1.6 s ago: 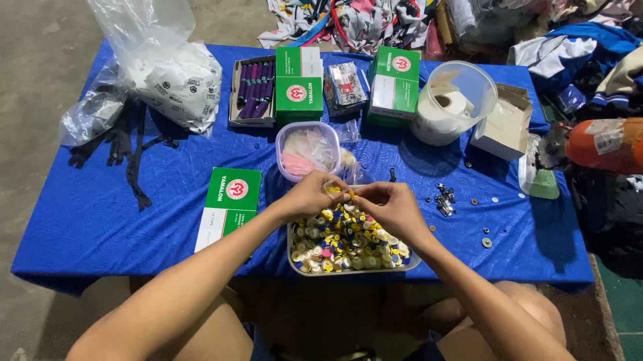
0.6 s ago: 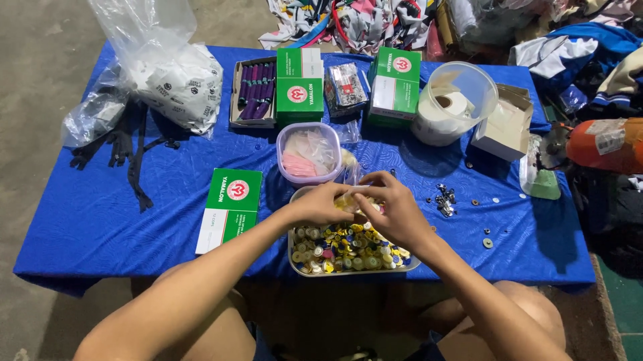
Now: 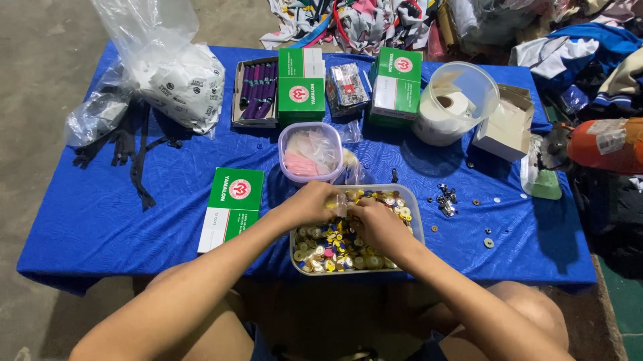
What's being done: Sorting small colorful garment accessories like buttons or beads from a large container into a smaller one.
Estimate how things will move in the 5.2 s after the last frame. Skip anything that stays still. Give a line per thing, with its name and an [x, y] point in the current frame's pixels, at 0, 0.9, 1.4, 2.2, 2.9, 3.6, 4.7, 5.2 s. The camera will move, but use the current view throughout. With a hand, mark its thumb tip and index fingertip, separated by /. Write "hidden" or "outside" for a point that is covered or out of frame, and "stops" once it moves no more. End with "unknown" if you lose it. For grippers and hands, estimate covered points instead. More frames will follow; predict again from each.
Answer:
left hand: [338, 219]/[343, 204] [348, 218]/[338, 211] [350, 221]/[337, 215] [353, 221]/[344, 207] [357, 198]/[355, 190] [333, 234]/[329, 222] [335, 218]/[335, 207] [340, 215]/[341, 207]
right hand: [355, 224]/[348, 216] [352, 216]/[347, 204] [353, 212]/[350, 202] [353, 199]/[350, 192] [355, 209]/[353, 209] [355, 234]/[346, 231] [353, 220]/[339, 216] [346, 218]/[340, 219]

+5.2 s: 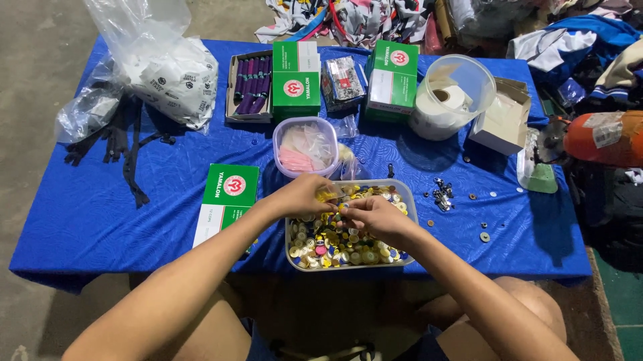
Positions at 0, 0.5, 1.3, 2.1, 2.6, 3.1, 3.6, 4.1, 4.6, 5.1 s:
small clear plastic bag of yellow buttons: [328, 197] [330, 203] [328, 190] [332, 203] [339, 206] [340, 206] [325, 202] [321, 162] [327, 178] [320, 194]
left hand: [336, 210]/[336, 203] [338, 220]/[338, 204] [338, 203]/[338, 193] [342, 221]/[332, 212] [351, 225]/[343, 209] [349, 224]/[344, 206] [344, 188]/[350, 198] [347, 157]/[338, 171] [349, 181]/[341, 190] [336, 193]/[320, 213]
right hand: [342, 213]/[335, 215] [348, 213]/[340, 214] [346, 209]/[337, 213] [353, 198]/[349, 195] [353, 206]/[352, 198] [352, 200]/[353, 196] [353, 213]/[351, 210] [342, 215]/[338, 214] [308, 239]/[318, 217] [364, 225]/[355, 223]

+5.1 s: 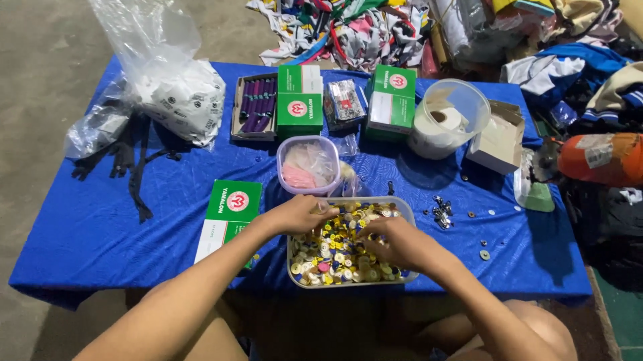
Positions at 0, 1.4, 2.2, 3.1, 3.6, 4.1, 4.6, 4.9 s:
small clear plastic bag of yellow buttons: [321, 211] [336, 212] [331, 224] [331, 212] stops
left hand: [338, 210]/[322, 230] [333, 219]/[327, 219] [329, 241]/[324, 228] [344, 229]/[334, 217] [346, 220]/[337, 216] [343, 211]/[342, 214] [346, 217]/[346, 217] [347, 220]/[346, 213]
right hand: [365, 242]/[356, 240] [351, 236]/[346, 235] [340, 246]/[341, 242] [340, 230]/[340, 223] [344, 222]/[344, 218] [346, 220]/[346, 217] [345, 224]/[348, 217] [343, 226]/[344, 219]

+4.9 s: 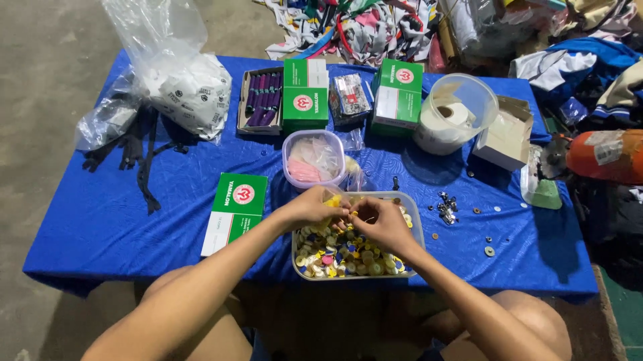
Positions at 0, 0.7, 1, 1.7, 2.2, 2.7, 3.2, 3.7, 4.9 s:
small clear plastic bag of yellow buttons: [333, 205] [335, 201] [333, 204] [333, 205] [338, 200] [350, 205] [349, 208] [355, 215] [333, 210]
left hand: [351, 213]/[351, 206] [348, 210]/[350, 201] [348, 203]/[352, 207] [348, 209]/[348, 206] [356, 217]/[353, 210] [353, 218]/[363, 205] [354, 211]/[347, 212] [358, 226]/[356, 214] [349, 222]/[349, 214]
right hand: [348, 220]/[349, 212] [348, 216]/[348, 212] [356, 215]/[351, 211] [349, 212]/[348, 207] [355, 214]/[353, 212] [352, 206]/[349, 202] [366, 212]/[358, 202] [377, 230]/[370, 223] [356, 210]/[353, 204]

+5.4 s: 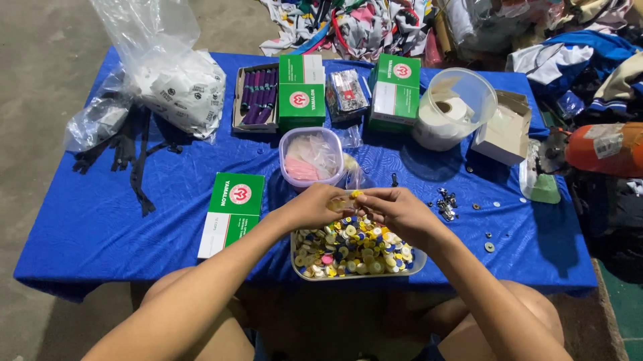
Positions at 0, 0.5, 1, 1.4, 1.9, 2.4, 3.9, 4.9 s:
small clear plastic bag of yellow buttons: [341, 204] [342, 201] [346, 204] [347, 197] [339, 213] [352, 228] [338, 223] [341, 219]
left hand: [347, 218]/[349, 213] [355, 215]/[347, 207] [354, 219]/[354, 206] [356, 202]/[358, 201] [350, 224]/[346, 211] [359, 240]/[358, 228] [378, 204]/[368, 206] [377, 205]/[375, 202]
right hand: [360, 201]/[353, 196] [357, 200]/[352, 192] [354, 206]/[353, 195] [367, 193]/[360, 183] [374, 245]/[367, 234] [371, 242]/[362, 242] [365, 213]/[359, 202] [366, 211]/[363, 204]

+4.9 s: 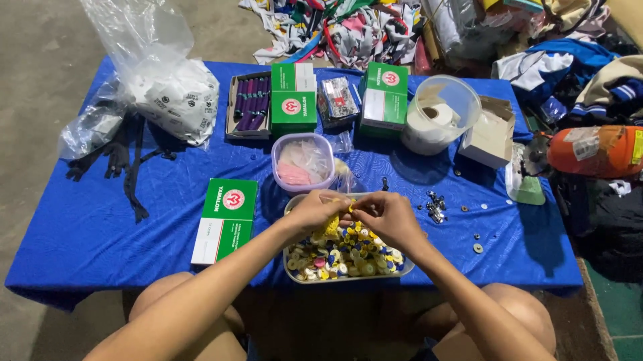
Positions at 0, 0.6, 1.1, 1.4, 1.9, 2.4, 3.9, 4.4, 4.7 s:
small clear plastic bag of yellow buttons: [331, 221] [327, 215] [327, 214] [327, 213] [327, 211] [332, 215] [333, 210] [363, 214] [359, 210]
left hand: [365, 206]/[364, 204] [357, 207]/[355, 201] [352, 203]/[349, 197] [359, 203]/[356, 199] [349, 195]/[352, 194] [351, 196]/[354, 200] [355, 165]/[339, 182] [373, 193]/[384, 201] [373, 204]/[363, 203]
right hand: [355, 213]/[352, 206] [364, 206]/[357, 199] [353, 209]/[350, 202] [353, 205]/[350, 202] [366, 200]/[363, 200] [384, 210]/[365, 196] [359, 217]/[351, 206] [366, 186]/[366, 199] [371, 184]/[375, 204]

